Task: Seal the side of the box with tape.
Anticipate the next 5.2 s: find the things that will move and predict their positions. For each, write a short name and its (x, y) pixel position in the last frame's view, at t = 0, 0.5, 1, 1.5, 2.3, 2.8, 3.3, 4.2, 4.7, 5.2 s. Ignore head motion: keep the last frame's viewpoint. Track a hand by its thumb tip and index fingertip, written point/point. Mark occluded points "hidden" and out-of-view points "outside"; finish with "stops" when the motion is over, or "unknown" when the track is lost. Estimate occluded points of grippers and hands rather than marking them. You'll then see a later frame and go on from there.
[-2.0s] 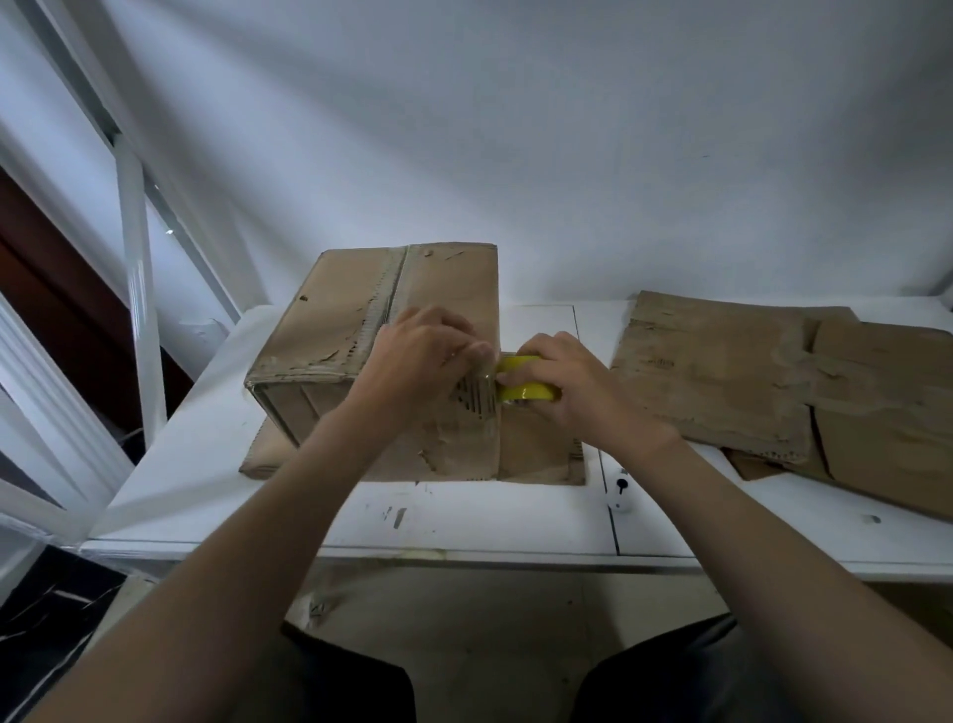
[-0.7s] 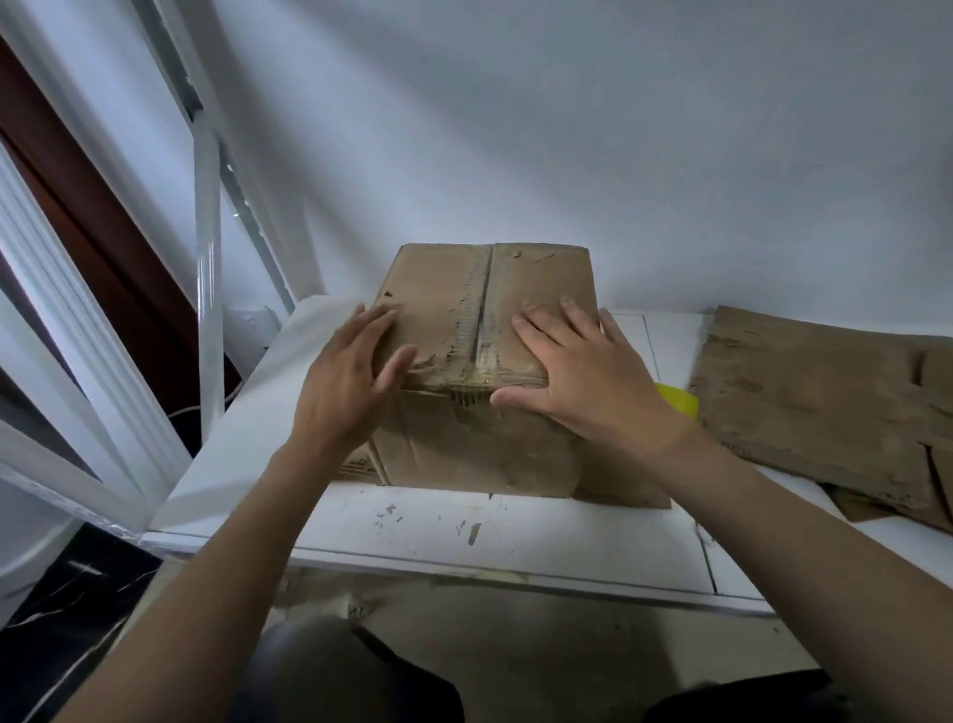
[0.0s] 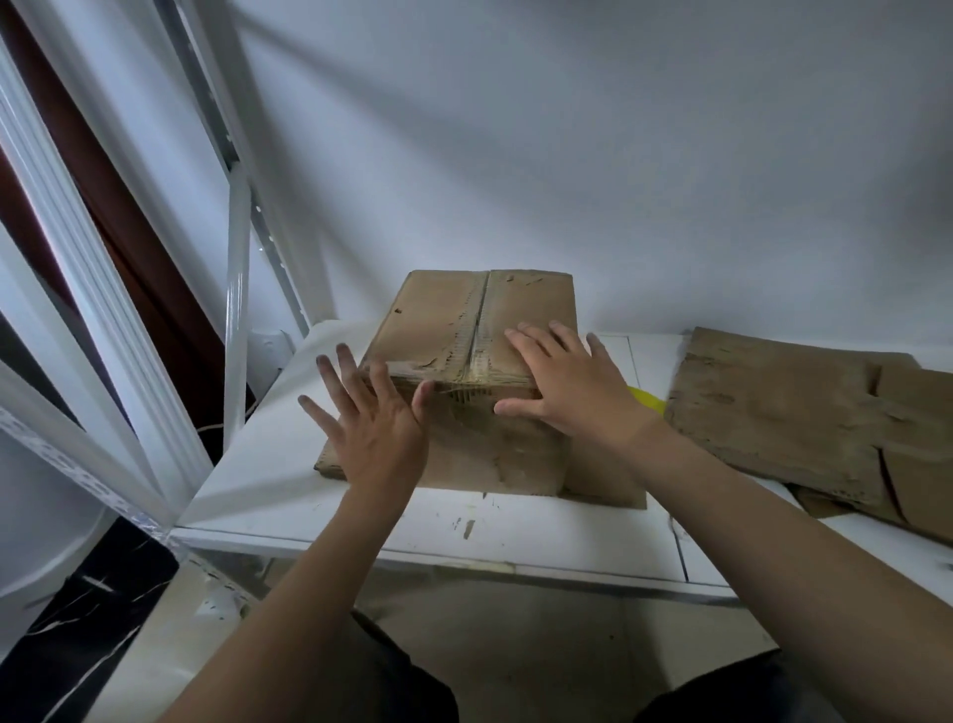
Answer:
brown cardboard box: (474, 376) (467, 373) (466, 373) (453, 391) (517, 390) stops
yellow tape roll: (646, 401) (619, 405) (606, 411) (502, 472) (462, 470) (468, 468) (480, 461) (476, 464) (476, 482) (480, 501)
small white box cutter: (688, 513) (688, 513) (688, 513) (688, 513) (688, 513) (688, 513) (689, 520) (641, 462) (480, 417) (472, 428)
left hand: (425, 379)/(374, 361) (585, 369)/(542, 362) (587, 385)/(542, 362) (460, 426)/(466, 386) (463, 406)/(462, 367) (452, 451)/(432, 441) (491, 443)/(441, 429) (471, 433)/(442, 429) (475, 437)/(453, 435) (456, 450)/(470, 456)
right hand: (494, 401)/(511, 329) (617, 433)/(619, 373) (601, 424)/(584, 399) (511, 496)/(490, 432) (476, 497)/(469, 436) (491, 495)/(471, 432) (699, 525)/(675, 512) (634, 463)/(638, 453) (470, 424)/(455, 406) (470, 431)/(462, 426)

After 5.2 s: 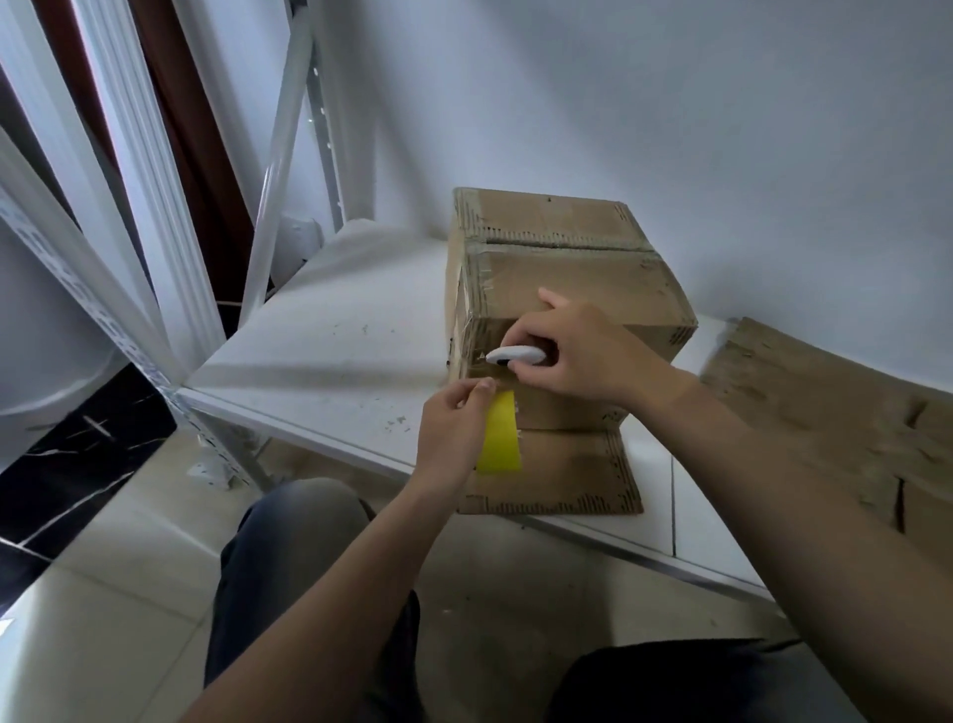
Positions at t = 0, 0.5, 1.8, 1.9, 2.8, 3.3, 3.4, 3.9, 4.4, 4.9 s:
brown cardboard box: (563, 321) (563, 321) (556, 326) (556, 329) (559, 328) (546, 333) (548, 334) (498, 309) stops
yellow tape roll: (496, 432) (477, 440) (438, 425) (430, 424) (436, 427) (508, 404) (506, 402) (442, 361) (472, 442) (495, 420)
small white box cutter: (517, 355) (532, 352) hidden hidden hidden (645, 460) (645, 460) (645, 460) (507, 468) (652, 456)
left hand: (487, 376)/(500, 385) (479, 378)/(494, 392) (443, 389)/(449, 375) (436, 388)/(445, 373) (446, 392)/(449, 373) (512, 376)/(521, 355) (506, 364)/(508, 348) (450, 338)/(448, 318) (473, 413)/(481, 393) (498, 390)/(491, 367)
right hand: (510, 359)/(502, 352) (531, 354)/(537, 357) (478, 323)/(474, 284) (478, 326)/(477, 283) (508, 338)/(509, 281) (660, 308)/(673, 286) (659, 316)/(669, 292) (558, 379)/(544, 348) (511, 477)/(505, 462) (653, 461)/(648, 461)

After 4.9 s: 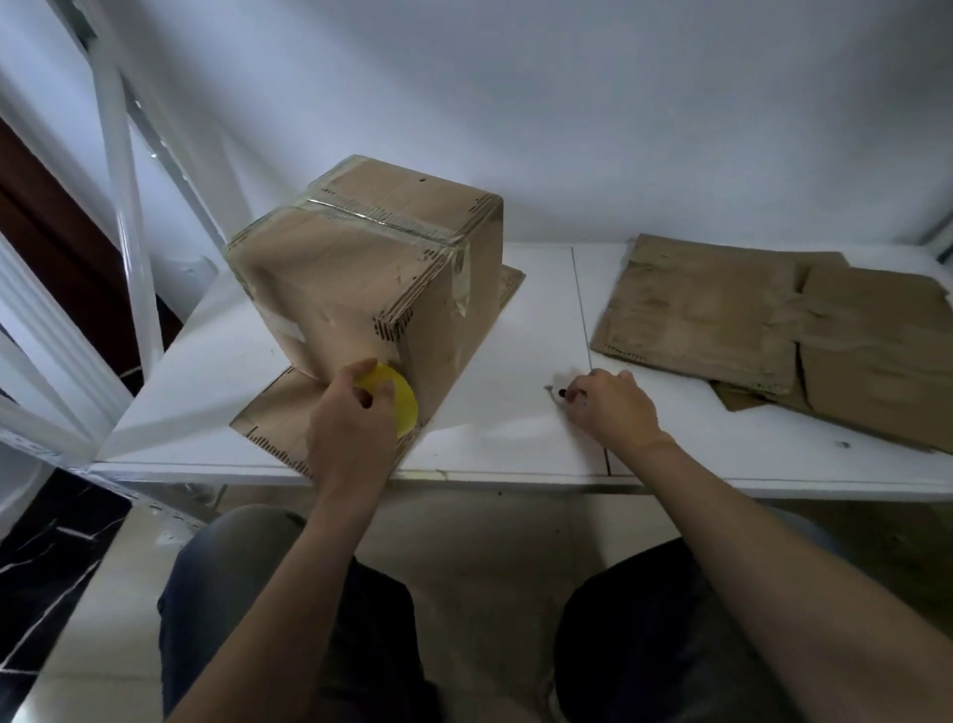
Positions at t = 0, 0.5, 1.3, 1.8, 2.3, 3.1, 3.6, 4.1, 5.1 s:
brown cardboard box: (375, 295) (372, 286) (390, 279) (383, 272) stops
yellow tape roll: (387, 402) (385, 386) (247, 350) (284, 361) (324, 383) (377, 376) (507, 275) (551, 243) (503, 245)
left hand: (379, 374)/(371, 353) (384, 371)/(371, 349) (271, 322)/(261, 303) (322, 323)/(341, 291) (363, 347)/(368, 332) (374, 327)/(380, 332) (240, 259)/(250, 274) (253, 273)/(258, 282) (253, 274)/(258, 292)
right hand: (570, 394)/(569, 396) (490, 242)/(462, 191) (474, 301)/(479, 242) (339, 385)/(369, 309) (376, 392)/(359, 340) (418, 392)/(391, 356) (523, 308)/(488, 276) (560, 285)/(531, 264) (515, 278)/(499, 269)

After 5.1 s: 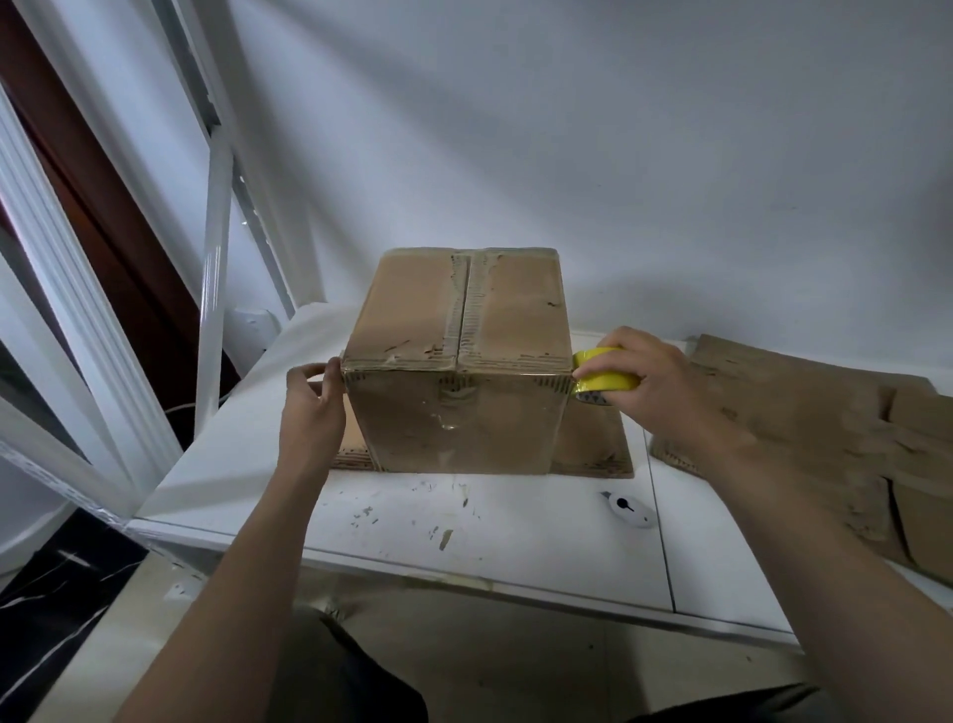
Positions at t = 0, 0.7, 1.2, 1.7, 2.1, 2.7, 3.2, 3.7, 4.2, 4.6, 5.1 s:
brown cardboard box: (459, 362) (440, 359) (448, 356) (436, 356) (444, 355) (445, 357) (442, 355) (443, 352) (443, 353) (437, 362) (410, 368)
yellow tape roll: (605, 374) (579, 377) (575, 378) (579, 369) (579, 369) (579, 369) (595, 382) (609, 394) (597, 407) (513, 458) (409, 476)
left hand: (330, 355)/(328, 369) (585, 414)/(542, 351) (415, 330)/(386, 286) (407, 327)/(391, 288) (439, 370)/(413, 305) (344, 336)/(330, 312) (358, 353)/(302, 347) (565, 354)/(528, 327) (541, 374)/(527, 333) (455, 413)/(461, 360) (378, 407)/(379, 357)
right hand: (592, 387)/(576, 376) (572, 393)/(565, 329) (564, 404)/(557, 346) (422, 315)/(433, 289) (442, 362)/(452, 321) (475, 387)/(498, 314) (482, 388)/(486, 317) (603, 407)/(594, 362) (571, 429)/(552, 393) (492, 489)/(472, 428) (425, 504)/(418, 438)

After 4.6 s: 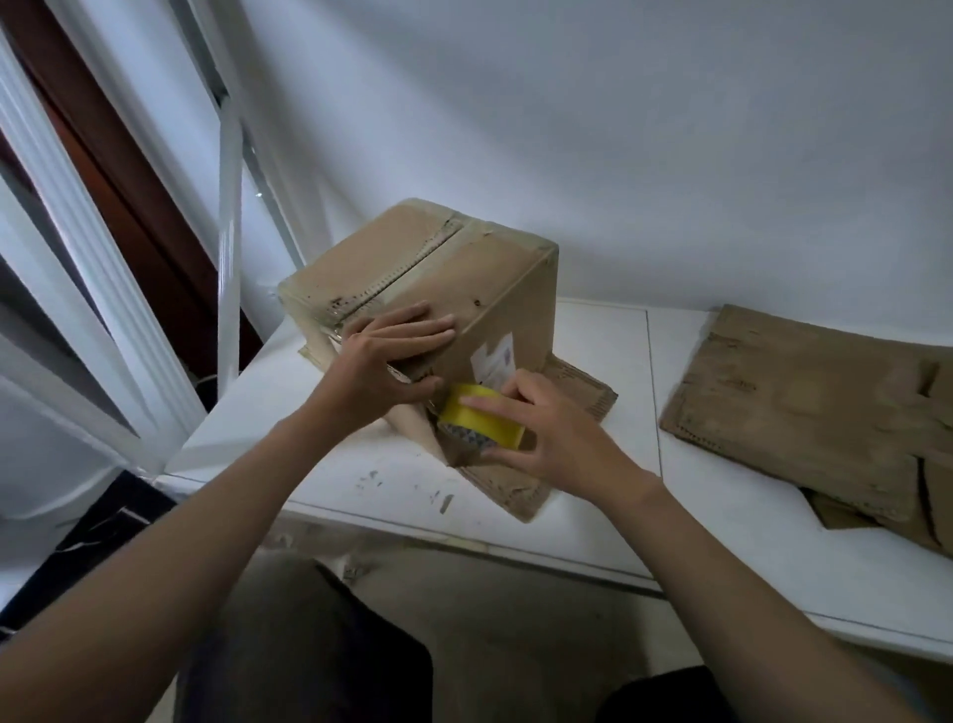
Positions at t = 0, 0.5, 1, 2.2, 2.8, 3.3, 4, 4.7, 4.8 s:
brown cardboard box: (432, 328) (410, 334) (420, 327) (449, 344) stops
yellow tape roll: (481, 417) (379, 434) (370, 437) (379, 453) (437, 447) (410, 455) (363, 470) (370, 498) (362, 502)
small white box cutter: (633, 481) (633, 481) (633, 481) (633, 481) (623, 464) (458, 384) (412, 374) (395, 396) (398, 399)
left hand: (446, 378)/(455, 326) (370, 371)/(375, 323) (417, 374)/(403, 333) (421, 436)/(402, 429) (424, 407)/(396, 410) (421, 409)/(404, 400) (407, 395)/(410, 410) (407, 413)/(425, 421) (407, 412)/(425, 427)
right hand: (483, 454)/(463, 393) (418, 467)/(411, 403) (420, 476)/(421, 413) (459, 466)/(445, 415) (611, 467)/(626, 464) (453, 400)/(451, 374) (408, 382)/(404, 364) (395, 410)/(382, 399) (398, 417)/(392, 405)

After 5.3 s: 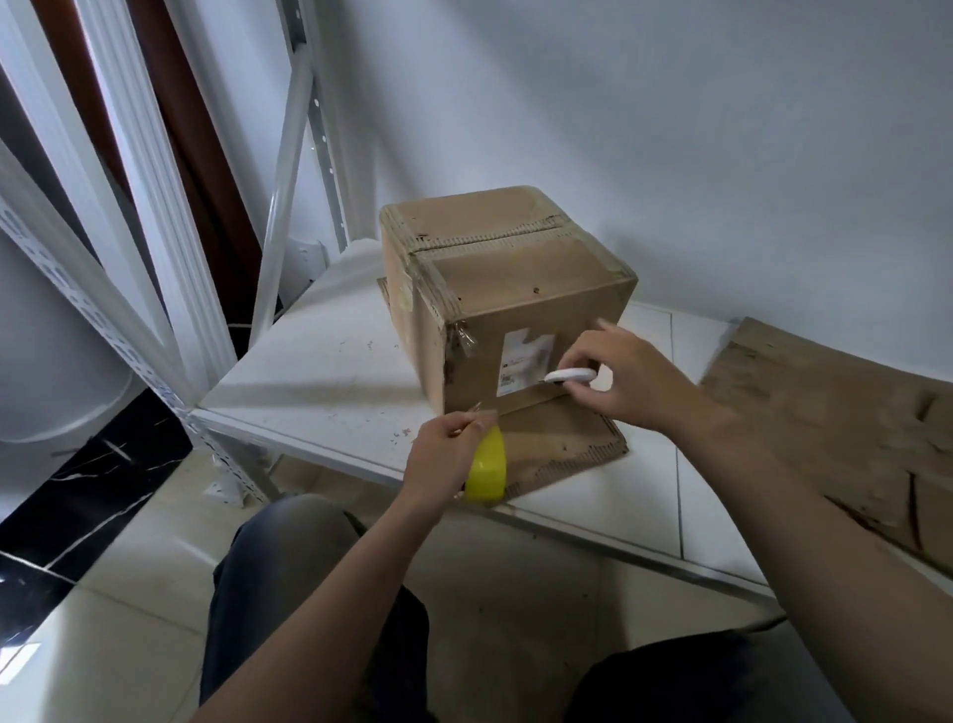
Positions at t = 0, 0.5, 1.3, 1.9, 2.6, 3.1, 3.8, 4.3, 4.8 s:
yellow tape roll: (482, 464) (485, 456) (429, 432) (428, 433) (520, 472) (611, 501) (596, 542) (601, 556) (605, 555)
small white box cutter: (570, 376) (619, 452) (619, 452) (619, 452) (619, 452) hidden hidden hidden hidden
left hand: (490, 411)/(497, 413) (492, 417)/(492, 411) (427, 401)/(446, 391) (437, 398)/(445, 391) (534, 433)/(555, 423) (628, 452)/(614, 398) (595, 479)/(588, 464) (619, 494)/(597, 465) (611, 495)/(610, 491)
right hand: (566, 384)/(565, 380) (597, 399)/(594, 383) (445, 337)/(448, 276) (435, 341)/(447, 276) (541, 414)/(540, 410) (646, 436)/(654, 449) (610, 472)/(618, 478) (622, 483)/(627, 484) (625, 491)/(621, 489)

